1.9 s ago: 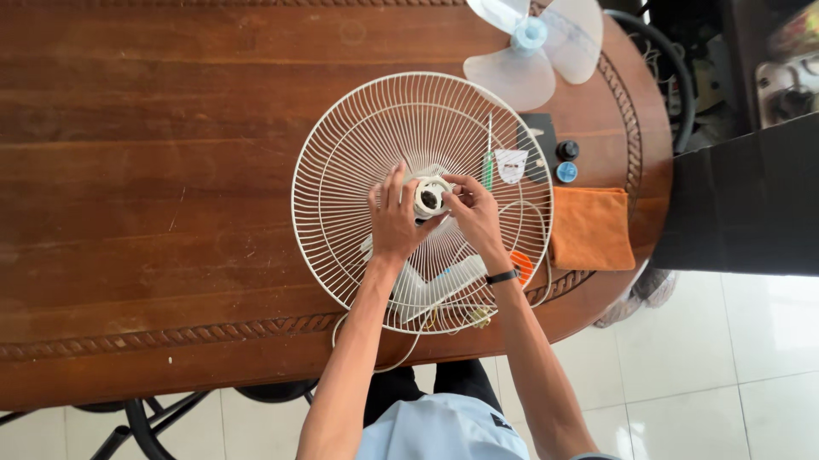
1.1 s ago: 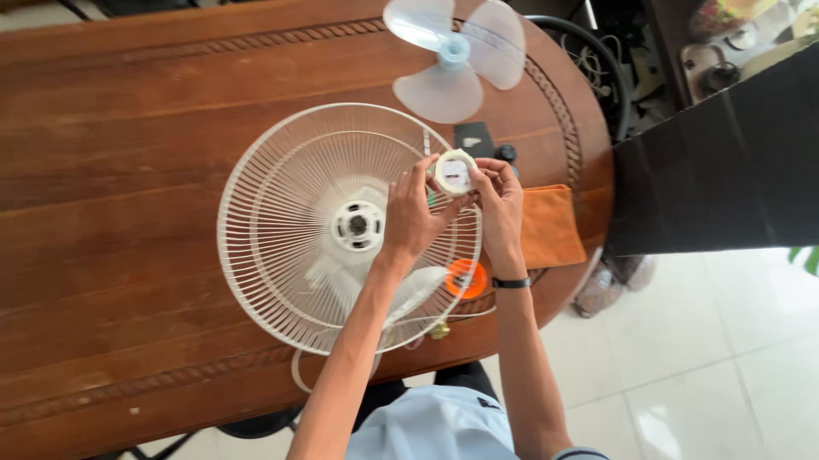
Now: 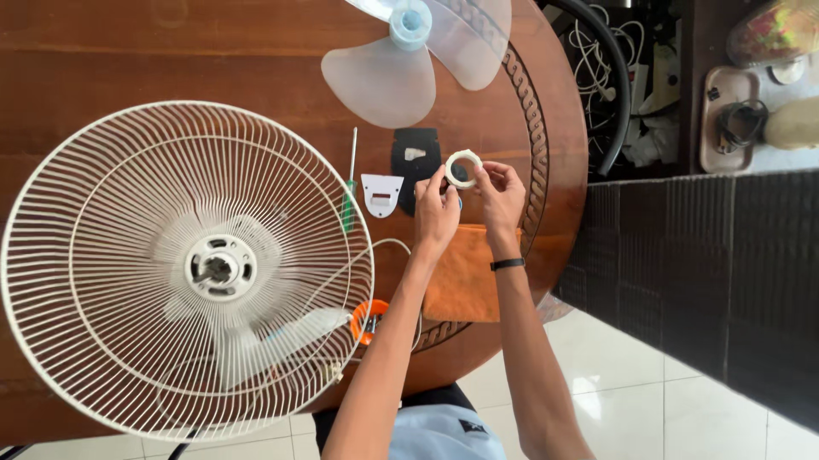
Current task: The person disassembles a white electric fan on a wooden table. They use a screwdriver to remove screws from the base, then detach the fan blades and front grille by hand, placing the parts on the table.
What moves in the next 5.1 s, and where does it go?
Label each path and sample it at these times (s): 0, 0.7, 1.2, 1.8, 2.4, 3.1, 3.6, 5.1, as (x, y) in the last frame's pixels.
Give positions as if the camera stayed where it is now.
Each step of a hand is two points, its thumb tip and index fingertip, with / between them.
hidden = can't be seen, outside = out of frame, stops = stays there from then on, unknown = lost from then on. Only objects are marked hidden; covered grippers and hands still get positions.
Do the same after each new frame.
white plastic ring nut: (463, 169) (457, 153) (458, 137) stops
white wire fan grille: (205, 268) (205, 268) (205, 268) (205, 268) (205, 268) (220, 259) (198, 262) (204, 165)
left hand: (453, 187)/(442, 165) (457, 178)/(445, 158) (486, 191)/(481, 169) (291, 271)/(294, 248) (122, 321)/(28, 324) (97, 343)/(88, 315) (61, 352)/(52, 317) (44, 268)/(14, 232)
right hand: (480, 167)/(484, 164) (474, 161)/(475, 156) (496, 177)/(494, 170) (313, 257)/(313, 247) (365, 293)/(399, 276) (371, 300)/(374, 284) (371, 308)/(372, 288) (388, 239)/(391, 210)

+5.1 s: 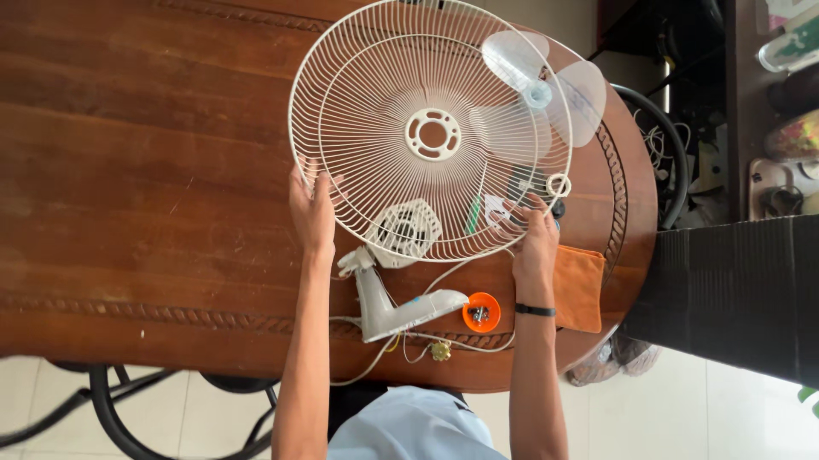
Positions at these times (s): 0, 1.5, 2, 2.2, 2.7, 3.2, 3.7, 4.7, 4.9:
white wire fan grille: (433, 133) (382, 50) (389, 141) stops
white fan motor with stand: (379, 271) (379, 271) (379, 271) (379, 271) (379, 271) (379, 271) (379, 271) (400, 275) (404, 285)
green-handled screwdriver: (477, 199) (477, 199) (477, 199) (477, 199) (477, 199) (477, 199) (480, 187) (479, 240) (474, 245)
left hand: (322, 174)/(304, 152) (323, 137)/(303, 129) (428, 137)/(434, 122) (443, 161)/(459, 141) (421, 164)/(445, 137) (425, 171)/(428, 154) (419, 181)/(425, 171) (391, 244)/(387, 213) (393, 254)/(385, 225)
right hand: (527, 211)/(528, 194) (435, 140)/(443, 137) (518, 164)/(519, 172) (520, 162)/(517, 167) (516, 170)/(513, 172) (490, 193)/(495, 197) (467, 214)/(479, 218) (480, 263)/(476, 266) (473, 275)/(469, 276)

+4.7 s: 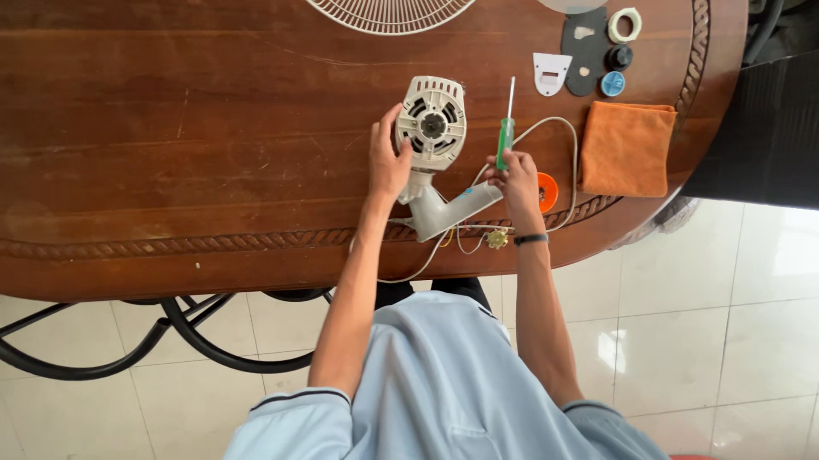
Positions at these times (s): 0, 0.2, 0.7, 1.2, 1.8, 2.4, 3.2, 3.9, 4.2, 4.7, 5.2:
white fan motor with stand: (421, 176) (427, 185) (416, 170) (404, 164) (399, 165) (404, 172) (414, 184) (422, 184) stops
green-handled screwdriver: (507, 124) (503, 132) (483, 135) (469, 148) (471, 158) (493, 170) (504, 154) (485, 132) stops
left hand: (407, 142)/(398, 106) (411, 152)/(397, 120) (397, 136)/(387, 121) (417, 196)/(383, 165) (413, 199)/(392, 186) (389, 120)/(354, 96) (429, 148)/(381, 122) (424, 118)/(435, 107) (433, 146)/(435, 122) (445, 139)/(440, 128) (445, 139)/(440, 130)
right hand: (509, 150)/(504, 155) (502, 166)/(497, 167) (486, 169)/(482, 169) (477, 177)/(472, 179) (484, 188)/(479, 190) (527, 191)/(509, 175) (521, 168)/(520, 154) (494, 136)/(497, 129) stops

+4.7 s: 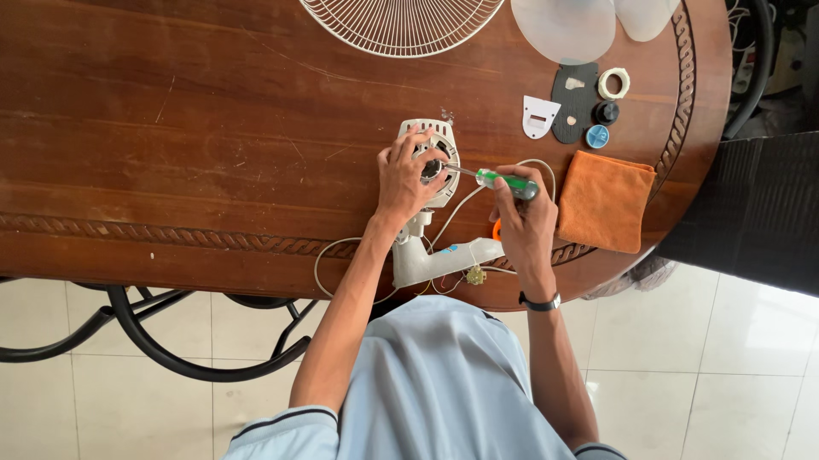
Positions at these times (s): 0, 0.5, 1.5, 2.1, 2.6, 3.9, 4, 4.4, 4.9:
green-handled screwdriver: (490, 179) (489, 181) (489, 175) (489, 182) (482, 185) (486, 189) (485, 189) (485, 188) (473, 164)
right hand: (500, 181)/(501, 174) (498, 183)/(500, 175) (494, 169)/(503, 169) (501, 177)/(504, 177) (485, 181)/(494, 181) (497, 192)/(504, 190) (497, 192)/(503, 191) (494, 190)/(501, 189) (468, 171)/(485, 144)

